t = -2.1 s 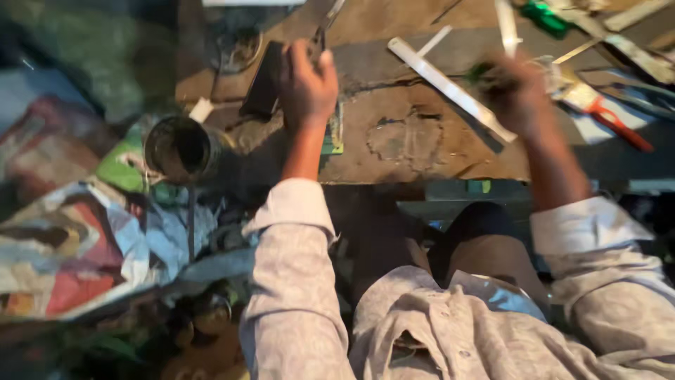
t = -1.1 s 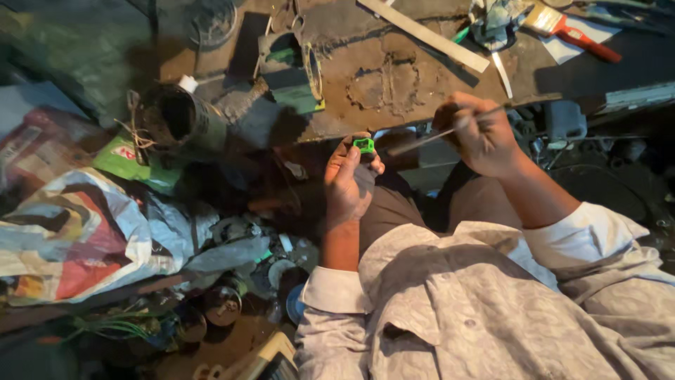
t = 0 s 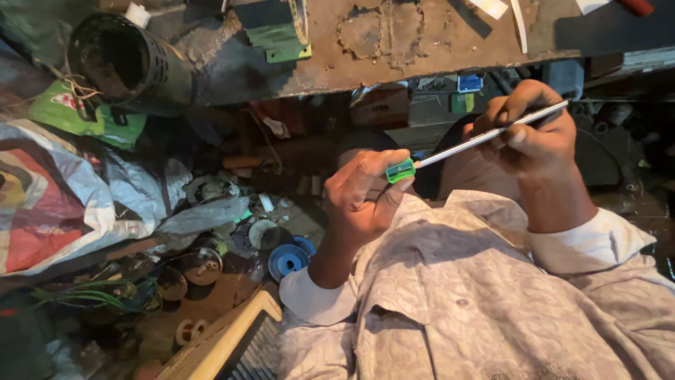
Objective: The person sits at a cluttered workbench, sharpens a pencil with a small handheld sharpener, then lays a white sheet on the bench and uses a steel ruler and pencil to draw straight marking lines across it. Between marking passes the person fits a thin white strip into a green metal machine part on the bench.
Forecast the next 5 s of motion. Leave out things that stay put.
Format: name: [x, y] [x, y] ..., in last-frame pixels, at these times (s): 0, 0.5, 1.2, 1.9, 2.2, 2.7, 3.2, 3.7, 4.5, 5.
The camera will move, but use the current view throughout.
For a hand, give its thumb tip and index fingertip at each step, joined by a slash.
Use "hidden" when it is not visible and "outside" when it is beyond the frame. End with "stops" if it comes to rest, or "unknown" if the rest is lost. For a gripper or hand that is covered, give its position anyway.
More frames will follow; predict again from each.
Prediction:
green pencil sharpener: [400, 171] [385, 173] [417, 185] [405, 180] [410, 188] [411, 187] [414, 186] [416, 182] [400, 59] [495, 98]
striped pencil: [490, 134] [513, 135] [524, 162] [486, 172] [490, 175] [497, 174] [501, 174] [496, 174] [618, 87] [633, 122]
left hand: [406, 178]/[397, 155] [394, 183]/[387, 160] [428, 194]/[421, 166] [412, 190]/[410, 169] [422, 200]/[414, 174] [426, 199]/[418, 174] [427, 197]/[422, 174] [428, 193]/[422, 170] [413, 74]/[413, 52] [498, 112]/[502, 82]
right hand: [523, 132]/[513, 124] [555, 136]/[542, 131] [543, 167]/[531, 149] [503, 174]/[510, 154] [506, 177]/[517, 157] [522, 162]/[527, 150] [526, 175]/[531, 156] [524, 178]/[525, 164] [643, 109]/[642, 109] [656, 139]/[670, 120]

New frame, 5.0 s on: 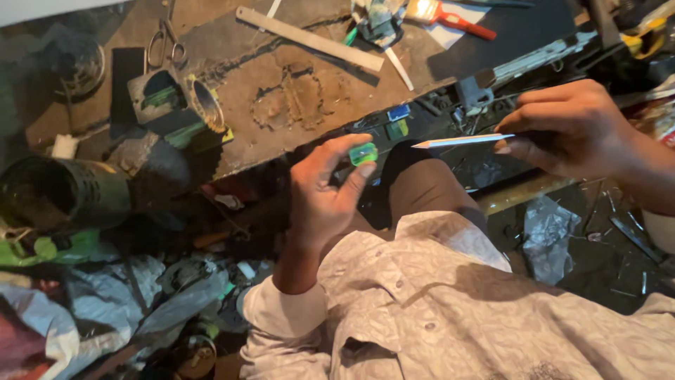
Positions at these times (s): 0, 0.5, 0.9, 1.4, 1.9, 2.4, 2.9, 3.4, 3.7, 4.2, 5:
green pencil sharpener: [363, 154] [392, 186] [396, 192] [410, 202] [421, 223] [409, 212] [321, 205] [354, 231] [377, 189] [392, 146] hidden
striped pencil: [483, 138] [481, 170] [485, 174] [484, 183] [490, 203] [484, 194] [501, 156] [488, 163] [482, 147] [409, 134] outside
left hand: [370, 164]/[362, 141] [402, 198]/[395, 172] [406, 207]/[398, 178] [419, 214]/[412, 185] [430, 230]/[427, 206] [421, 220]/[412, 196] [324, 227]/[324, 186] [352, 237]/[348, 214] [385, 199]/[382, 175] [395, 152]/[386, 134] [267, 151]/[242, 136]
right hand: [504, 148]/[507, 131] [510, 170]/[497, 146] [511, 181]/[502, 154] [519, 177]/[503, 167] [516, 206]/[506, 186] [505, 191]/[497, 173] [537, 163]/[527, 142] [526, 158]/[517, 146] [492, 156]/[487, 139] [408, 155]/[399, 136] [378, 14]/[386, 4]

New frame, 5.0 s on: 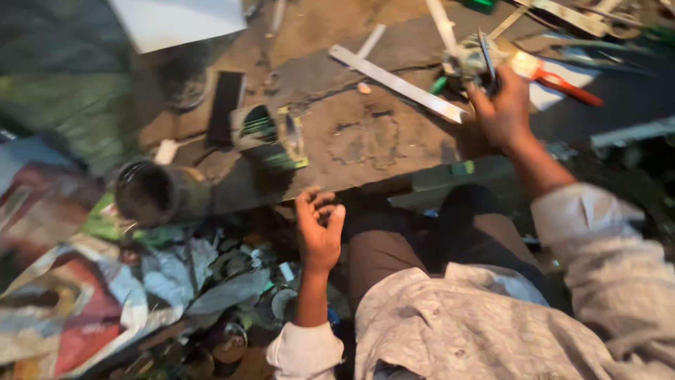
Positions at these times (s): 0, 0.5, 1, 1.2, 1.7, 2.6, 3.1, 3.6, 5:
striped pencil: [487, 59] [422, 116] [416, 122] [420, 135] [448, 175] [516, 144] outside [411, 239] [421, 109]
steel ruler: [399, 84] [385, 81] [380, 81] [428, 115] [413, 117] [455, 140] [609, 162] [338, 212] [311, 199]
large white sheet: [179, 21] outside outside [458, 53] [411, 54] [404, 75] [402, 173] [469, 189] [441, 188]
left hand: [339, 207]/[319, 188] [161, 39]/[120, 43] outside [360, 90]/[358, 89] [343, 117]/[343, 119] [325, 157]/[320, 146] [317, 236]/[317, 228] [360, 208]/[366, 209] [332, 202]/[342, 202]
right hand: [472, 86]/[483, 77] [421, 124]/[432, 111] [416, 127]/[427, 113] [424, 148]/[427, 132] [467, 187]/[466, 173] [502, 167]/[503, 167] [630, 228]/[623, 202] [407, 248]/[402, 239] unknown

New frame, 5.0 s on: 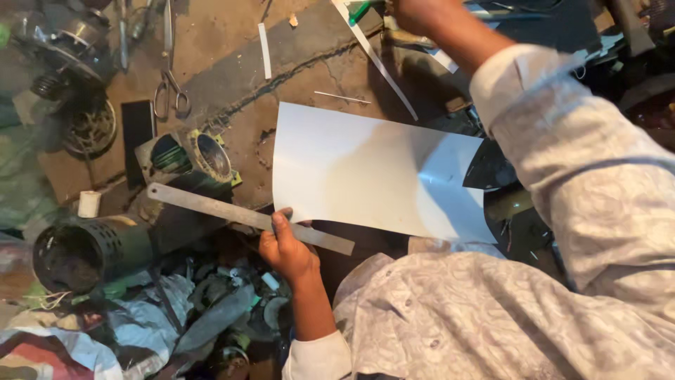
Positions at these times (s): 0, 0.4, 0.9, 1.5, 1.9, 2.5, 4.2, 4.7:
striped pencil: [343, 98] [372, 111] [307, 70] [359, 123] [359, 109] [386, 81] [388, 62] [388, 62]
steel ruler: [251, 218] [235, 215] [267, 208] [303, 152] [350, 131] [355, 88] [381, 75] [381, 75]
large white sheet: [380, 174] [371, 172] [375, 113] [370, 120] [370, 107] [371, 100] [374, 86] [374, 86]
long thin white strip: [374, 58] [374, 58] [374, 58] hidden hidden hidden [256, 81] [339, 227]
left hand: [276, 215]/[288, 211] [271, 212]/[285, 208] [289, 207]/[298, 205] [310, 172]/[303, 165] [324, 158]/[326, 144] [324, 167]/[282, 142] [318, 131]/[297, 123] [307, 207]/[294, 194]

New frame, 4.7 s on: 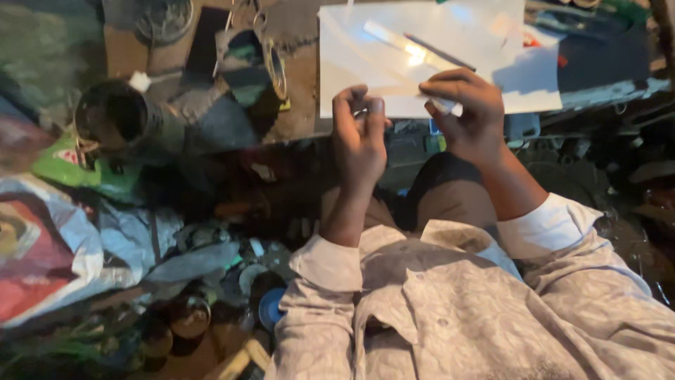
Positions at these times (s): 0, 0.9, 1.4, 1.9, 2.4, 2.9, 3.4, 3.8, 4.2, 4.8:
large white sheet: [435, 57] [435, 57] [435, 57] [435, 57] [438, 54] [445, 54] [451, 62] stops
long thin white strip: [417, 99] [467, 101] [482, 116] [497, 123] [466, 117] [436, 114] [424, 97] [415, 127] [473, 133] [433, 125]
left hand: [373, 104]/[363, 93] [377, 142]/[371, 120] [385, 149]/[384, 150] [392, 148]/[389, 151] [433, 113]/[430, 103] [413, 97]/[407, 92] [404, 86]/[401, 85] [389, 120]/[391, 124] [372, 139]/[372, 141] [346, 132]/[342, 133]
right hand: [431, 106]/[424, 90] [431, 153]/[425, 130] [407, 158]/[399, 138] [416, 163]/[404, 140] [504, 36]/[526, 22] [498, 20]/[514, 16] [461, 46]/[467, 28] [405, 138]/[402, 112] [387, 153]/[381, 132] [362, 143]/[359, 132]

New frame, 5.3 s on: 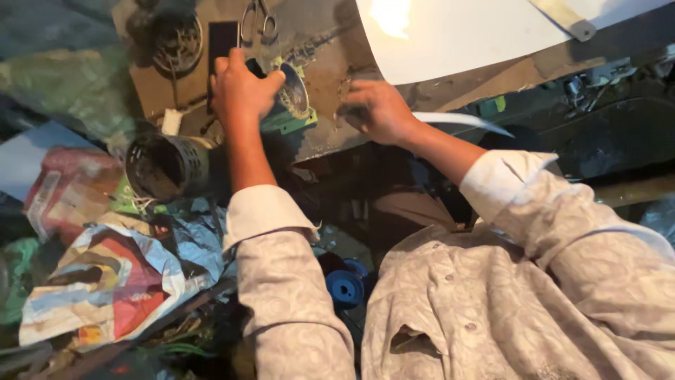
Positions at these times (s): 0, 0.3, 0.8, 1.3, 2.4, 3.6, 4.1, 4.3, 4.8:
long thin white strip: [448, 118] [422, 106] [417, 99] [383, 92] [396, 78] [375, 82] [369, 85] [372, 87] [362, 86]
green metal motor housing: [276, 95] [273, 94] [269, 93] [263, 94] [256, 102] [258, 102] [259, 103] [261, 101] [266, 99]
left hand: [278, 73]/[240, 54] [274, 85]/[243, 66] [273, 85]/[243, 68] [268, 88]/[237, 72] [255, 98]/[226, 85] [258, 100]/[230, 84] [261, 103]/[233, 86] [263, 101]/[235, 83] [268, 94]/[241, 76]
right hand: [349, 122]/[341, 113] [309, 101]/[305, 92] [298, 100]/[294, 91] [300, 103]/[289, 94] [298, 104]/[294, 91] [298, 105]/[292, 97] [294, 108]/[294, 101] [300, 112]/[294, 101] [302, 112]/[296, 104]

